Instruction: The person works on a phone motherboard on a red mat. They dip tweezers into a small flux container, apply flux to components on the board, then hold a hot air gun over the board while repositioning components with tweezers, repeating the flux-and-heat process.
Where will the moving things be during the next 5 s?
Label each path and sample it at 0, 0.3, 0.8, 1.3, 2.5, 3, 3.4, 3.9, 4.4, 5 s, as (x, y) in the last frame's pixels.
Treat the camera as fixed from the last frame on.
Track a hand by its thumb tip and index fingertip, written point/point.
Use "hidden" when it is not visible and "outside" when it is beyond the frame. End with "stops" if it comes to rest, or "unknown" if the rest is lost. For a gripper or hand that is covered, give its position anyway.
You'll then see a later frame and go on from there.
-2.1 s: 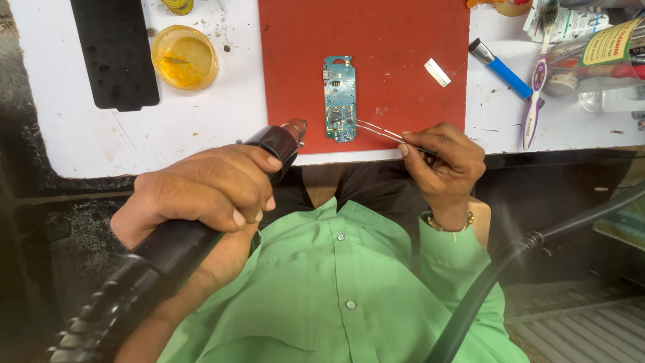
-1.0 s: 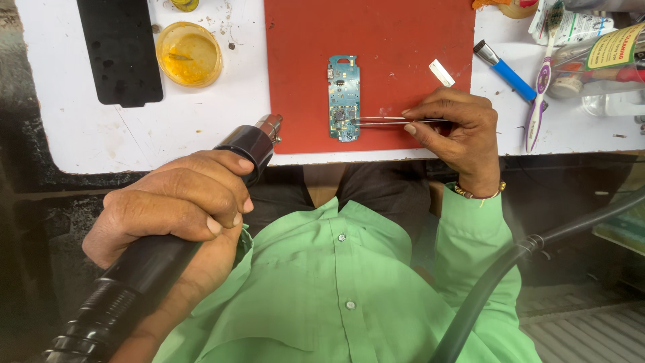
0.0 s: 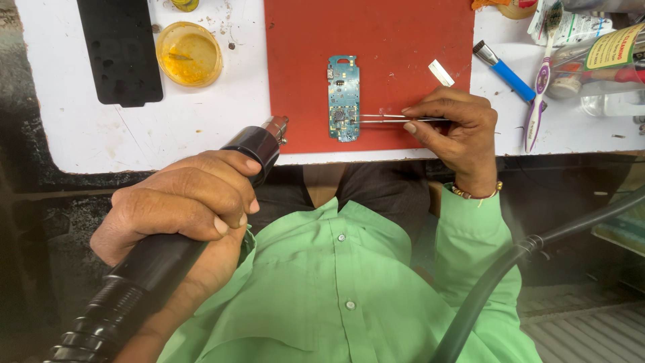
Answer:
black hot air gun: (193, 217) (197, 216) (195, 214) (196, 212) (202, 218) (106, 180) (112, 195) (138, 206) (187, 256) (186, 242)
metal tweezers: (402, 119) (383, 121) (386, 121) (399, 121) (412, 111) (597, 150) outside hidden hidden (556, 246)
left hand: (239, 226)/(205, 215) (229, 229)/(210, 217) (230, 228)/(208, 216) (225, 226)/(209, 217) (220, 240)/(216, 216) (92, 192)/(119, 191) (103, 219)/(130, 210) (123, 247)/(137, 226) outside/(181, 253) outside/(180, 237)
right hand: (405, 124)/(408, 110) (392, 125)/(393, 111) (394, 124)/(396, 112) (407, 124)/(410, 110) (415, 119)/(420, 105) (503, 284)/(494, 279) outside outside outside (558, 286)/(542, 271)

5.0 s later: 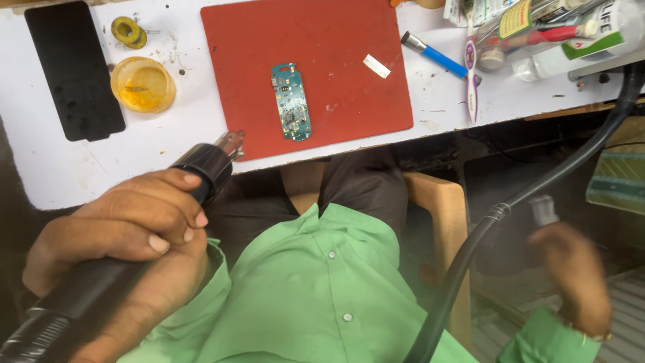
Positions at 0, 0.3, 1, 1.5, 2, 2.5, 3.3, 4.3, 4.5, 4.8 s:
black hot air gun: (141, 237) (164, 234) (143, 234) (131, 243) (59, 311) (86, 284) (176, 193) (174, 198) (176, 200) (160, 216)
metal tweezers: (544, 212) (376, 242) (373, 116) (352, 88) (167, 92) (258, 85) (334, 126) (381, 110) stops
left hand: outside/(139, 237) outside/(166, 242) (76, 358)/(153, 249) (178, 234)/(145, 249) (83, 342)/(71, 325) (127, 283)/(101, 293) (128, 250)/(201, 208) (148, 233)/(194, 208) (144, 234)/(193, 210) (179, 221)/(177, 219)
right hand: (554, 251)/(536, 239) (390, 256)/(380, 236) (377, 132)/(379, 115) (349, 91)/(352, 79) (171, 93)/(173, 90) (266, 93)/(264, 78) (337, 128)/(337, 122) (387, 113)/(391, 101) stops

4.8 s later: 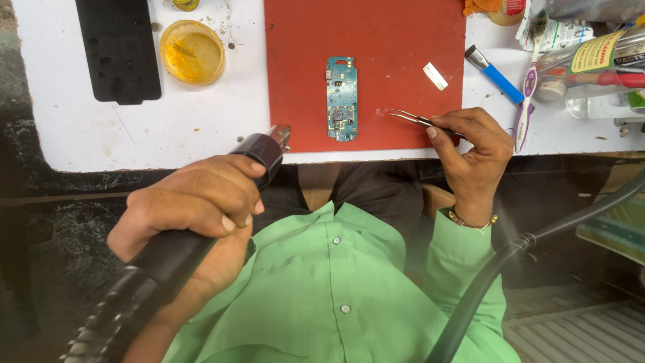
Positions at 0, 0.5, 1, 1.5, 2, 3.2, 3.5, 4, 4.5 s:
black hot air gun: (205, 214) (206, 233) (232, 210) (235, 210) (233, 210) (252, 211) (252, 206) stops
metal tweezers: (426, 123) (398, 129) (393, 127) (393, 126) (391, 126) (381, 130) stops
left hand: (229, 224)/(218, 217) (242, 238)/(221, 233) (286, 207)/(251, 216) (261, 227)/(250, 220) (273, 218)/(253, 217) (267, 231)/(267, 227) (270, 220)/(271, 220) (282, 216)/(275, 225) (282, 215)/(271, 225)
right hand: (429, 126)/(438, 116) (403, 134)/(407, 123) (399, 131)/(402, 120) (398, 131)/(400, 121) (397, 131)/(399, 120) (385, 136)/(387, 125) stops

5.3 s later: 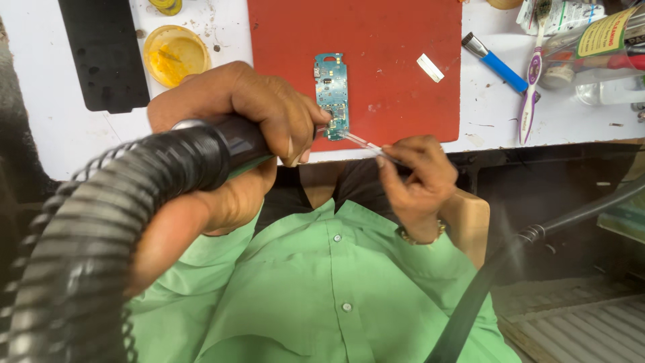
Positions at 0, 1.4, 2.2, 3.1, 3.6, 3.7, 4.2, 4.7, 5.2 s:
metal tweezers: (377, 150) (360, 169) (355, 161) (356, 159) (360, 156) (366, 150) (377, 118) stops
left hand: (250, 153)/(263, 151) (322, 118)/(295, 128) (295, 136)/(276, 142) (290, 144)/(267, 154) (302, 146)/(262, 152) (309, 135)/(266, 146) (276, 140)/(256, 152) (275, 139)/(261, 150) (281, 137)/(261, 150)
right hand: (383, 154)/(391, 146) (363, 176)/(372, 167) (350, 161)/(358, 155) (351, 160)/(359, 153) (358, 158)/(366, 150) (364, 151)/(371, 142) (376, 122)/(377, 110) (372, 125)/(372, 113) (372, 125)/(373, 113)

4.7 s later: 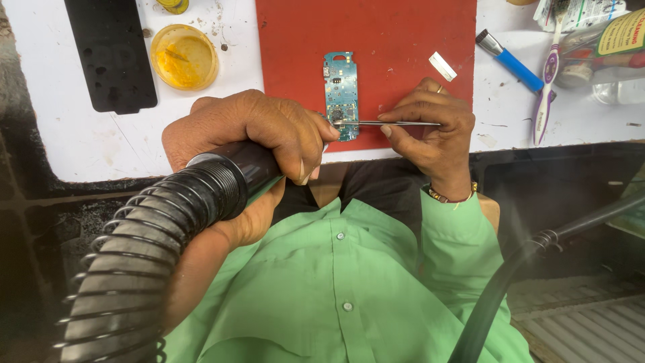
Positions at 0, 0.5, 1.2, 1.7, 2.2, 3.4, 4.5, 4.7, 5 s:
black hot air gun: (270, 159) (272, 161) (269, 165) (270, 166) (270, 166) (271, 170) (268, 176) stops
metal tweezers: (387, 123) (388, 123) (397, 129) (396, 128) (396, 128) (396, 129) stops
left hand: (297, 154)/(281, 164) (303, 152)/(281, 165) (300, 170)/(285, 184) (295, 170)/(280, 184) (289, 160)/(280, 173) (289, 163)/(277, 175) (290, 172)/(278, 186) (309, 180)/(284, 185) (312, 177)/(272, 192)
right hand: (385, 128)/(387, 116) (386, 129)/(387, 116) (394, 132)/(395, 122) (394, 130)/(395, 121) (394, 130)/(395, 120) (395, 133)/(395, 123) stops

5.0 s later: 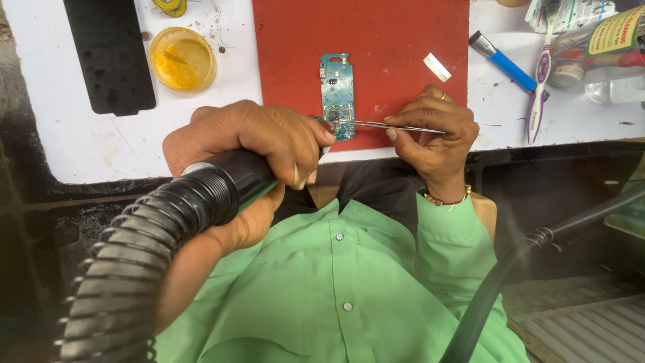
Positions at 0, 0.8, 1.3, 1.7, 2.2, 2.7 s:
black hot air gun: (263, 166) (264, 175) stops
left hand: (307, 164)/(268, 179) (294, 169)/(280, 181) (297, 177)/(275, 186) (306, 177)/(279, 184) (319, 173)/(284, 175) (324, 170)/(281, 179)

